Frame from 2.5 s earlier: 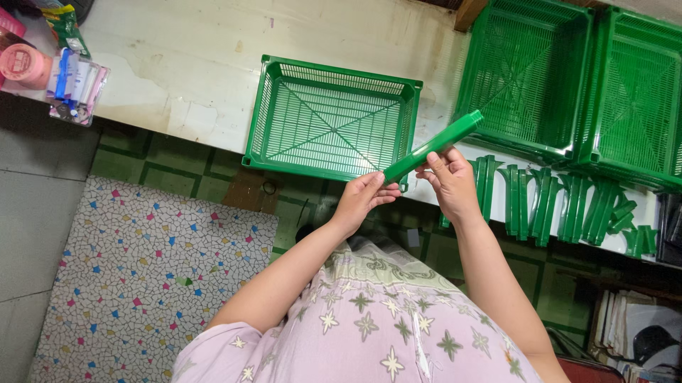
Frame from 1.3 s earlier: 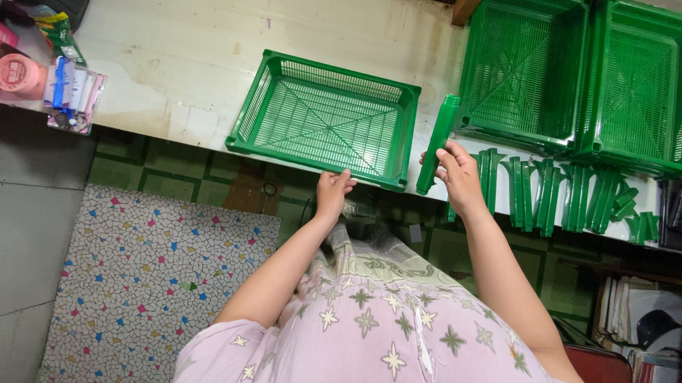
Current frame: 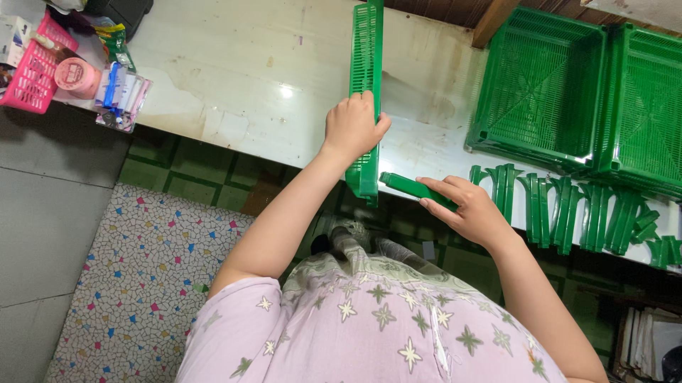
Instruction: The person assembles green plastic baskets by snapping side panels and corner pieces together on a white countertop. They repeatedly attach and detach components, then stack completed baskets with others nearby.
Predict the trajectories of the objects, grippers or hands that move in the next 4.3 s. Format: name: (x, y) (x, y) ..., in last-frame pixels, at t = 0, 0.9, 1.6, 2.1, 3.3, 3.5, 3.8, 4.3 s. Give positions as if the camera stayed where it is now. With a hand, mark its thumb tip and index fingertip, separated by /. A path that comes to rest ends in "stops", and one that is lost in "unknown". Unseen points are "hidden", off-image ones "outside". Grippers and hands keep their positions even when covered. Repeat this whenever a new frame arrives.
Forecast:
green slotted plastic basket: (365, 96) (380, 104) (390, 110) (398, 110) (399, 112) (396, 111) stops
green plastic corner post: (421, 190) (420, 209) (418, 212) (415, 217) (445, 226) stops
left hand: (383, 115)/(367, 110) (374, 155)/(376, 133) (374, 166)/(381, 140) (365, 171)/(382, 143) (377, 186)/(408, 136) (381, 186)/(410, 139) (389, 196)/(418, 141) (365, 199)/(412, 143)
right hand: (424, 205)/(418, 179) (418, 222)/(408, 196) (420, 226)/(405, 194) (412, 231)/(406, 198) (424, 237)/(450, 226) (426, 238)/(454, 226) (420, 235)/(449, 223) (417, 238)/(446, 223)

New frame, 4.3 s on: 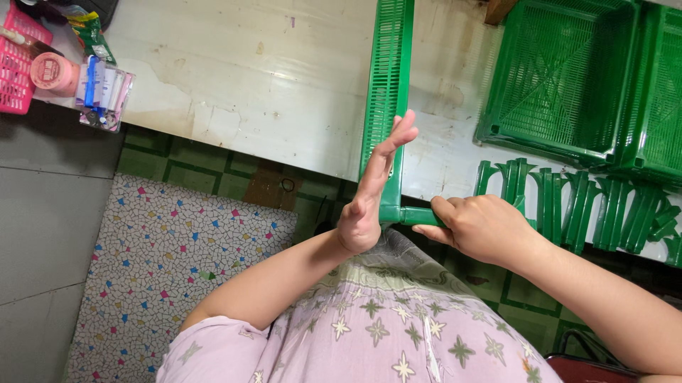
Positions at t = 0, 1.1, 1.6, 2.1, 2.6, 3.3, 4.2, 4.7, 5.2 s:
green slotted plastic basket: (388, 96) (385, 116) (388, 114) (386, 117) (378, 112) (380, 101) (384, 84) (395, 88) (395, 88)
green plastic corner post: (453, 219) (470, 217) (457, 214) (449, 213) (448, 194) (469, 162) (477, 132) (496, 143) (496, 143)
left hand: (360, 205)/(412, 134) (403, 224)/(411, 155) (378, 197)/(388, 168) (375, 208)/(377, 155) (379, 196)/(366, 155) (405, 185)/(381, 150) (385, 151)/(398, 140) (411, 165)/(421, 141) (417, 176)/(424, 152)
right hand: (419, 233)/(450, 215) (407, 233)/(437, 218) (399, 228)/(426, 216) (399, 227)/(421, 218) (422, 199)/(425, 175) (472, 159)/(476, 137) (480, 144)/(479, 128) (511, 154)/(520, 138) (470, 186)/(486, 171)

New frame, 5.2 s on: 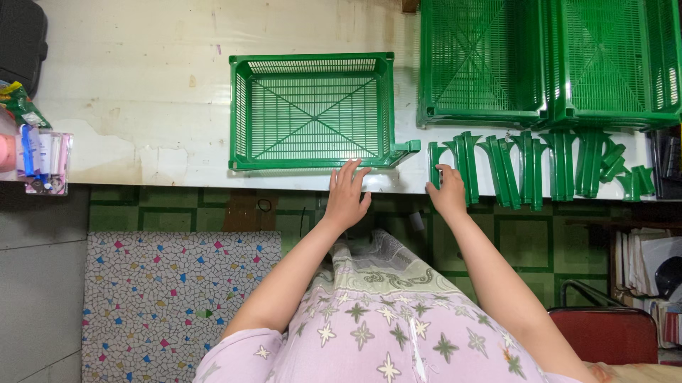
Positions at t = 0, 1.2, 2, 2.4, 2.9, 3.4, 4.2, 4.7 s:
green slotted plastic basket: (312, 113) (312, 113) (312, 113) (312, 113) (349, 118) (353, 119) (306, 119) (278, 113)
green plastic corner post: (402, 153) (402, 153) (402, 153) (402, 153) (402, 153) (402, 153) (375, 203) (339, 235)
green plastic corner post: (435, 170) (416, 178) (275, 230) (272, 216) (276, 185) (274, 177) (224, 182) (250, 195)
left hand: (368, 194)/(367, 169) (398, 229)/(383, 192) (281, 224)/(296, 214) (272, 209)/(279, 196) (288, 187)/(283, 179) (296, 182)/(296, 173) (259, 165)/(256, 153) (254, 167)/(245, 147)
right hand: (428, 185)/(438, 167) (412, 182)/(428, 152) (321, 208)/(305, 192) (323, 205)/(322, 186) (325, 180)/(310, 166) (318, 177)/(302, 163) (302, 176)/(281, 156) (343, 182)/(319, 154)

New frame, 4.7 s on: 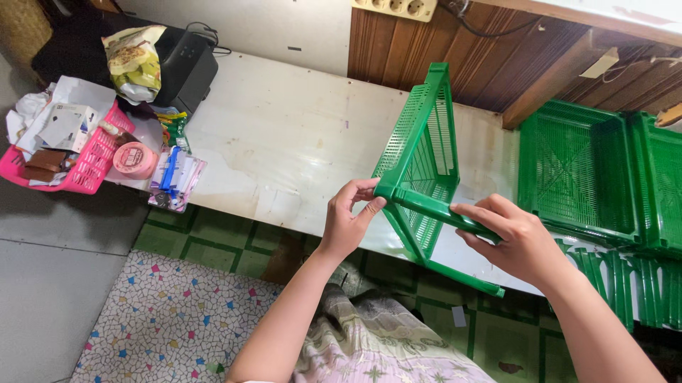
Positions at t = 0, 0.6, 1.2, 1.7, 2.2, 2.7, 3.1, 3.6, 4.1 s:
green slotted plastic basket: (421, 165) (467, 165) (496, 162) (495, 156) (488, 155) (483, 156) (479, 154) stops
green plastic corner post: (448, 215) (502, 251) (501, 259) (491, 257) (489, 252) (477, 251) (480, 247) (481, 241) (485, 244)
left hand: (384, 200)/(379, 182) (436, 202)/(425, 205) (447, 190)/(471, 174) (442, 192)/(478, 169) (440, 188)/(478, 167) (434, 185)/(467, 158) (450, 199)/(481, 164) (452, 228)/(490, 166) (466, 262)/(505, 185)
right hand: (463, 236)/(453, 207) (509, 274)/(509, 236) (513, 285)/(513, 253) (500, 290)/(488, 235) (504, 280)/(486, 227) (479, 276)/(479, 234) (490, 275)/(477, 227) (490, 266)/(478, 220) (495, 270)/(478, 222)

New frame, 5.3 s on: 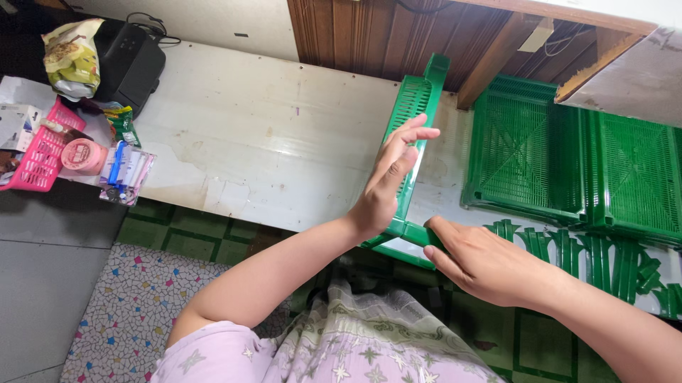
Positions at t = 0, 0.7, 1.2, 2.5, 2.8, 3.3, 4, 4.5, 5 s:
green slotted plastic basket: (410, 149) (393, 149) (386, 148) (396, 140) (396, 140) (400, 134) (373, 147) stops
green plastic corner post: (405, 257) (394, 258) (395, 260) (409, 252) (405, 253) (400, 264) (392, 277) (385, 272) (387, 259)
green plastic corner post: (439, 240) (448, 247) (463, 246) (449, 220) (460, 220) (483, 198) (487, 85) (488, 70) (460, 68)
left hand: (410, 153)/(434, 133) (422, 198)/(452, 139) (420, 194)/(437, 136) (394, 234)/(360, 183) (386, 222)/(361, 182) (387, 218)/(359, 176) (381, 184)/(348, 137) (382, 152)/(347, 118) (387, 138)/(359, 126)
right hand: (424, 253)/(437, 240) (410, 258)/(437, 245) (403, 253)/(435, 238) (419, 228)/(418, 191) (419, 220)/(417, 191) (433, 198)/(430, 160) (422, 251)/(415, 223) (393, 287)/(390, 255) (395, 273)/(392, 252)

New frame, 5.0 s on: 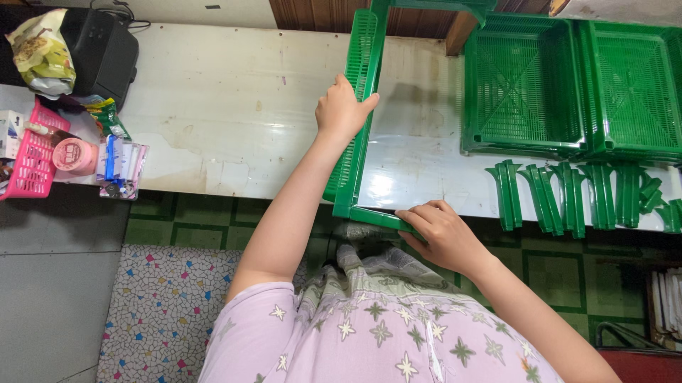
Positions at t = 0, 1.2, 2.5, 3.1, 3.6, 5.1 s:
green slotted plastic basket: (358, 112) (361, 106) (377, 104) (405, 81) (415, 72) (417, 84)
green plastic corner post: (392, 222) (407, 179) (500, 27) hidden hidden hidden
green plastic corner post: (442, 3) (446, 18) (423, 102) (453, 86) (460, 80) (461, 89)
green plastic corner post: (503, 196) (503, 196) (503, 196) (503, 196) (491, 191) (474, 195)
left hand: (375, 98)/(345, 90) (333, 168)/(331, 103) (380, 155)/(365, 85) (423, 105)/(416, 56) (438, 99)/(422, 62) (445, 87)/(424, 57)
right hand: (403, 235)/(396, 214) (418, 195)/(411, 171) (522, 47)/(523, 29) (493, 128)/(492, 110) (488, 195)/(490, 184) (478, 195)/(469, 189)

